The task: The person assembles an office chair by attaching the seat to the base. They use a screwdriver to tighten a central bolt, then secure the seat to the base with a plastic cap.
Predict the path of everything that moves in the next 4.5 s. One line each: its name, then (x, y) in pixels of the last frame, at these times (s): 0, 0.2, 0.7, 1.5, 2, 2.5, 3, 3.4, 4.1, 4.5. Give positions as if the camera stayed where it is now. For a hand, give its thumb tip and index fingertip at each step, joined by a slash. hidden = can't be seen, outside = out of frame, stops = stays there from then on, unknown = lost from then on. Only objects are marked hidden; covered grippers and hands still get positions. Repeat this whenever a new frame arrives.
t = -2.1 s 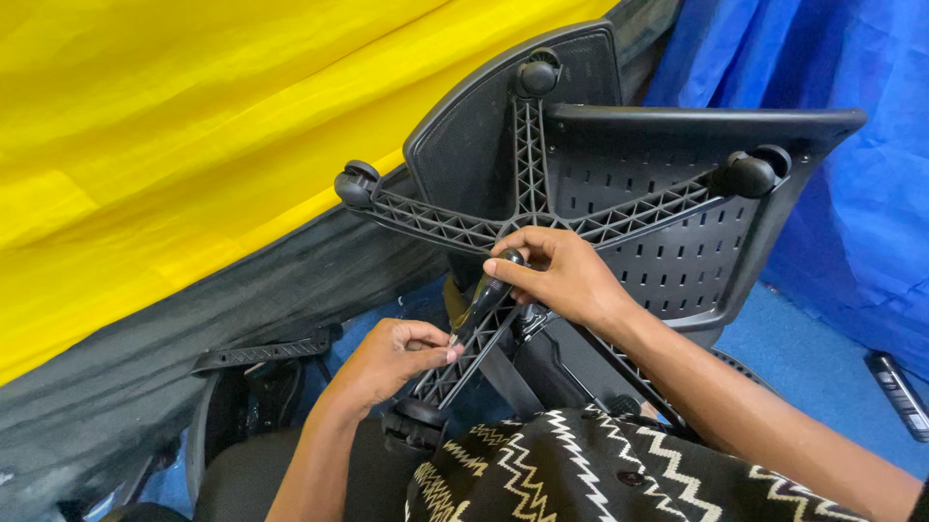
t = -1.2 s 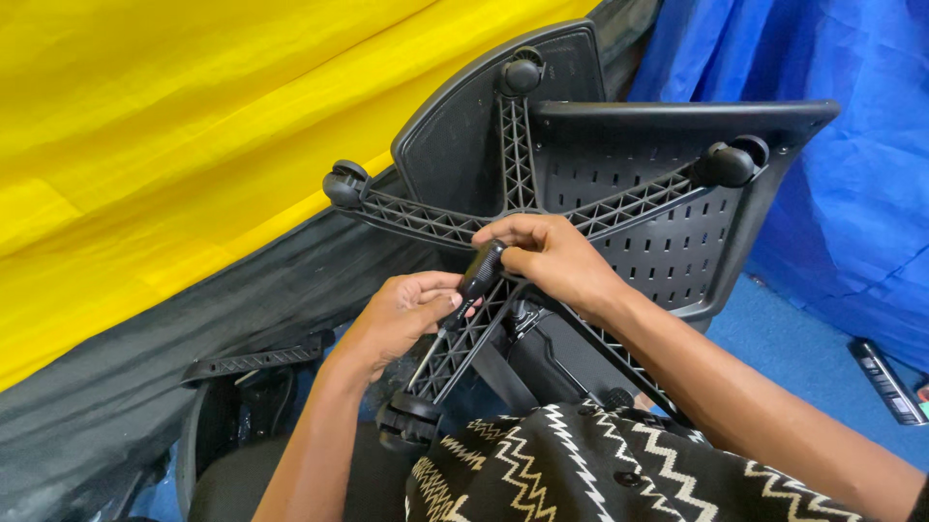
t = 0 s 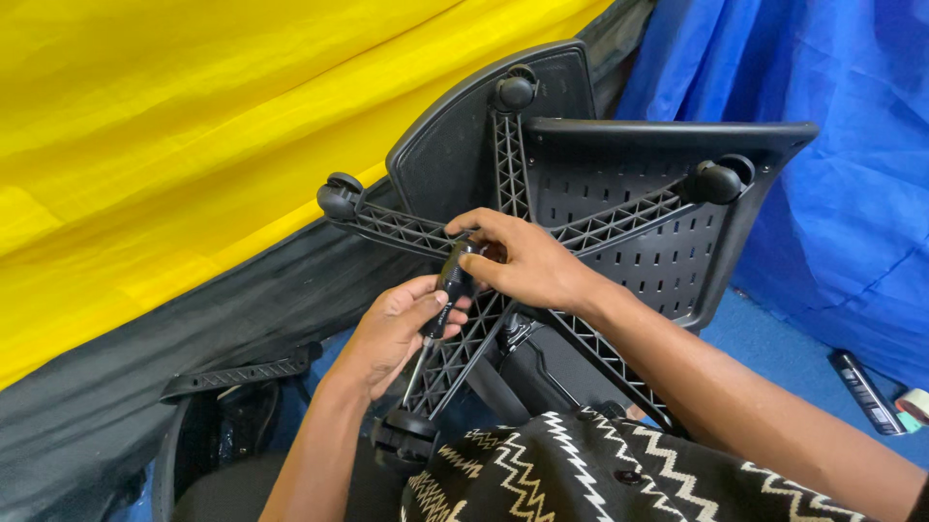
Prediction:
left hand: (443, 296)/(461, 287) (462, 310)/(460, 282) (453, 302)/(465, 289) (445, 304)/(466, 297) (445, 311)/(462, 295) (459, 322)/(462, 288) (459, 317)/(459, 285) (446, 313)/(446, 289) (460, 322)/(450, 296) (438, 319)/(445, 295)
right hand: (461, 261)/(445, 230) (453, 247)/(474, 275) (456, 254)/(461, 257) (452, 271)/(444, 265) (461, 268)/(439, 260) (449, 259)/(452, 265) (445, 268)/(457, 272) (442, 261)/(463, 277) (436, 265)/(459, 275) (439, 272)/(449, 273)

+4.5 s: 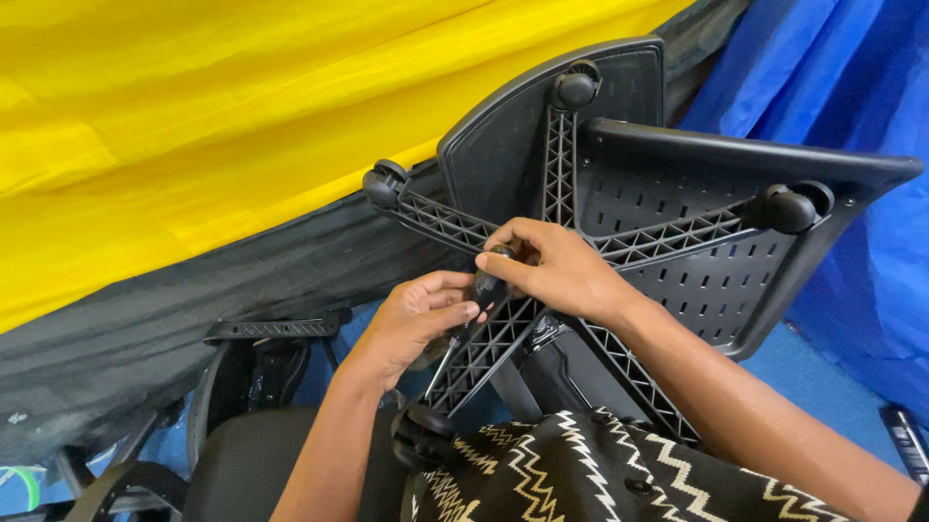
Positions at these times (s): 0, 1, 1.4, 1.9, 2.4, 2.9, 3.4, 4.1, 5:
black-handled screwdriver: (472, 315) (468, 324) (470, 323) (472, 327) (471, 325) (480, 322) (471, 322) (474, 334) (471, 333)
left hand: (475, 309)/(483, 285) (480, 315)/(483, 288) (480, 314)/(488, 306) (482, 318)/(492, 302) (481, 313)/(493, 300) (487, 320)/(493, 289) (477, 316)/(481, 288) (494, 328)/(501, 297) (487, 312)/(494, 298)
right hand: (485, 263)/(493, 265) (482, 261)/(501, 273) (494, 267)/(481, 262) (488, 274)/(486, 263) (488, 269)/(486, 255) (493, 260)/(500, 258) (493, 255)/(507, 255) (491, 275)/(500, 286) (487, 266)/(506, 284)

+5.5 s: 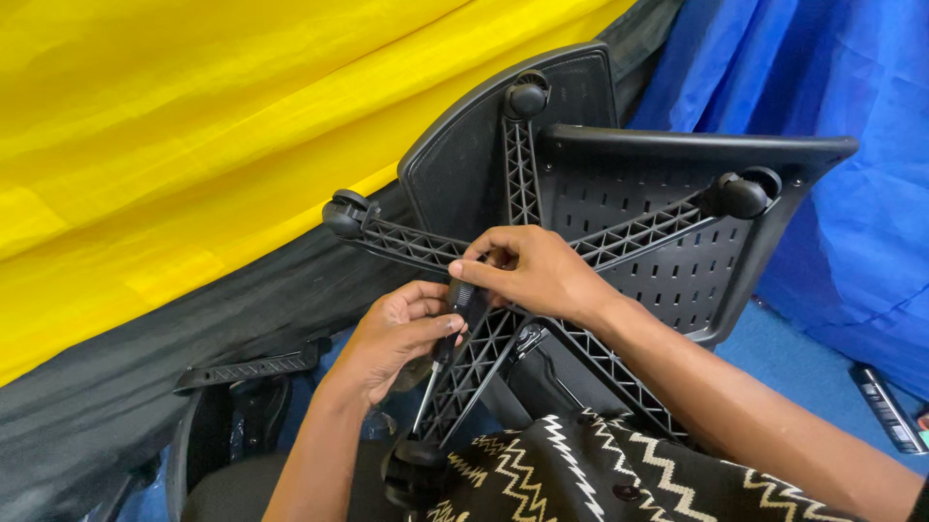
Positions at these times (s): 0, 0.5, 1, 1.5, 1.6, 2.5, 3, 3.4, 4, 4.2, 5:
left hand: (456, 319)/(459, 295) (463, 325)/(467, 302) (464, 327)/(460, 296) (478, 339)/(479, 327) (467, 330)/(482, 323) (474, 355)/(474, 327) (472, 349)/(471, 331) (468, 341)/(473, 332) (472, 345)/(471, 320) (469, 339)/(480, 328) (472, 344)/(470, 326)
right hand: (463, 271)/(470, 273) (462, 278)/(468, 276) (466, 274)/(473, 290) (468, 284)/(486, 304) (469, 292)/(470, 300) (474, 289)/(497, 314) (477, 283)/(495, 310) (476, 295)/(480, 299) (478, 282)/(491, 297) (476, 289)/(475, 303) (475, 297)/(474, 289)

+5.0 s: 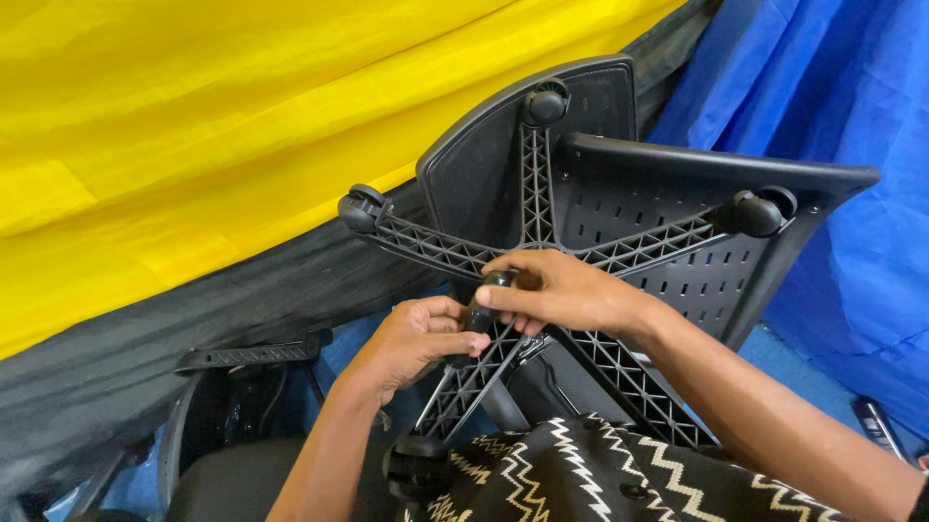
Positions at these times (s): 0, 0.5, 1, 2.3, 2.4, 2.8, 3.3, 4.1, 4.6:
black-handled screwdriver: (466, 341) (443, 324) (428, 323) (446, 340) (446, 338) (439, 339) (444, 335) (455, 338) (453, 342)
left hand: (479, 341)/(478, 324) (455, 303)/(466, 294) (437, 303)/(452, 295) (442, 316)/(463, 308) (445, 319)/(458, 307) (451, 318)/(467, 307) (452, 309)/(465, 295) (472, 324)/(467, 305) (474, 334)/(477, 303)
right hand: (487, 295)/(485, 287) (448, 271)/(436, 237) (422, 261)/(418, 253) (444, 284)/(433, 273) (452, 290)/(438, 281) (449, 281)/(443, 269) (452, 278)/(453, 264) (463, 279)/(476, 282) (465, 286)/(462, 276)

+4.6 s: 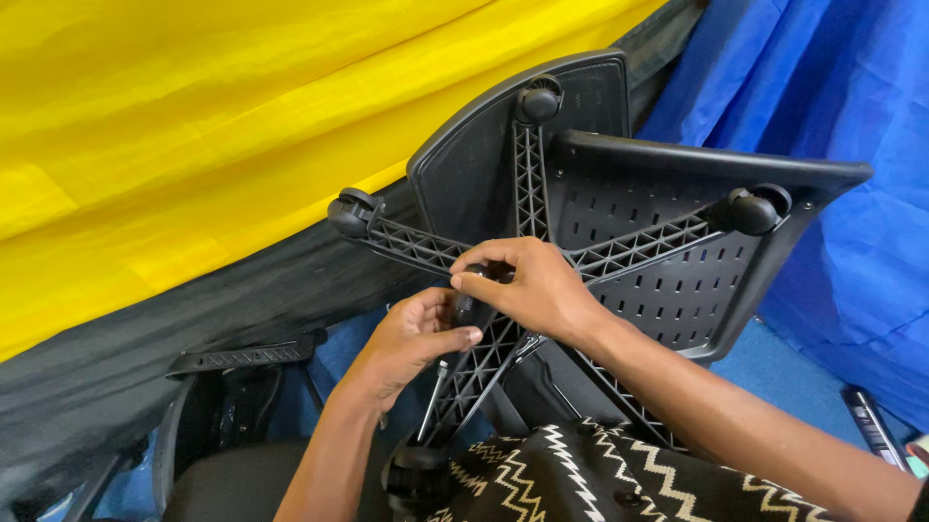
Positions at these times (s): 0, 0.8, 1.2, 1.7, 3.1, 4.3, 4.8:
black-handled screwdriver: (454, 341) (453, 342) (440, 339) (447, 337) (463, 314) (563, 201) (564, 199)
black perforated plastic chair shell: (666, 249) (666, 249) (666, 249) (666, 249) (666, 249) (682, 262) (676, 248)
left hand: (476, 331)/(478, 300) (453, 317)/(474, 314) (467, 321)/(471, 305) (455, 315)/(463, 291) (469, 280)/(483, 273) (571, 171)/(575, 183) (571, 171)/(577, 179)
right hand: (466, 283)/(463, 274) (460, 283)/(445, 272) (452, 277)/(440, 269) (451, 285)/(441, 270) (532, 180)/(527, 177) (652, 181)/(667, 163) (662, 180)/(653, 163)

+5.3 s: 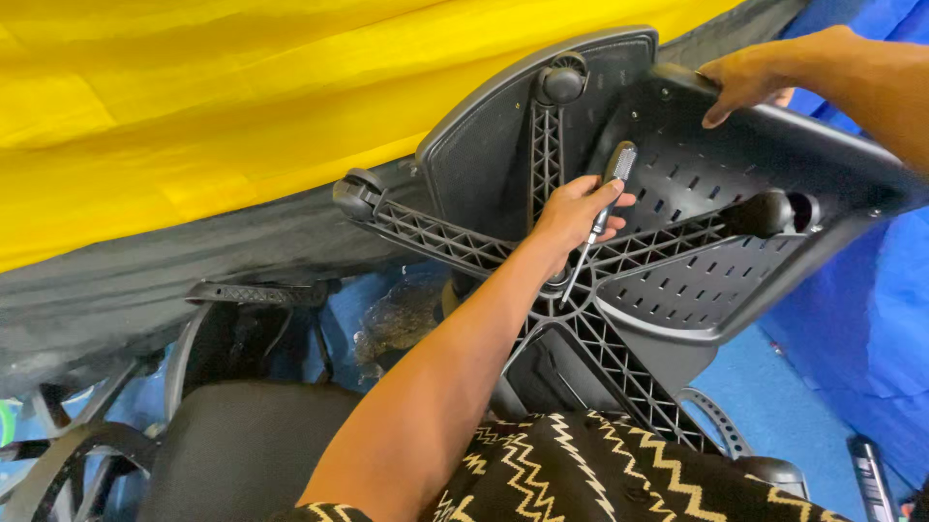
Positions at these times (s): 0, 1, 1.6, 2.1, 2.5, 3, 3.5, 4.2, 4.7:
black-handled screwdriver: (604, 207) (600, 209) (656, 221) (622, 246) (627, 255) (661, 251) (683, 258) (673, 228) (675, 210)
black perforated plastic chair shell: (704, 215) (686, 233) (678, 225) (667, 221) (667, 219) (661, 210) (648, 202) (658, 219) (656, 212)
five-leg chair base with casters: (552, 277) (552, 277) (539, 268) (536, 278) (537, 291) (552, 291) (561, 292) (564, 286) (559, 277)
left hand: (618, 183)/(624, 189) (613, 181)/(617, 187) (663, 229)/(638, 204) (654, 232)/(624, 225) (663, 236)/(641, 241) (690, 241)/(666, 234) (707, 253)/(681, 232) (690, 228)/(665, 224) (689, 215)/(666, 212)
right hand: (707, 128)/(702, 101) (646, 145)/(643, 117) (664, 122)/(664, 87) (656, 122)/(660, 84) (649, 123)/(653, 92) (636, 125)/(639, 88) (638, 111)/(628, 77) (662, 135)/(653, 92) (678, 145)/(672, 104)

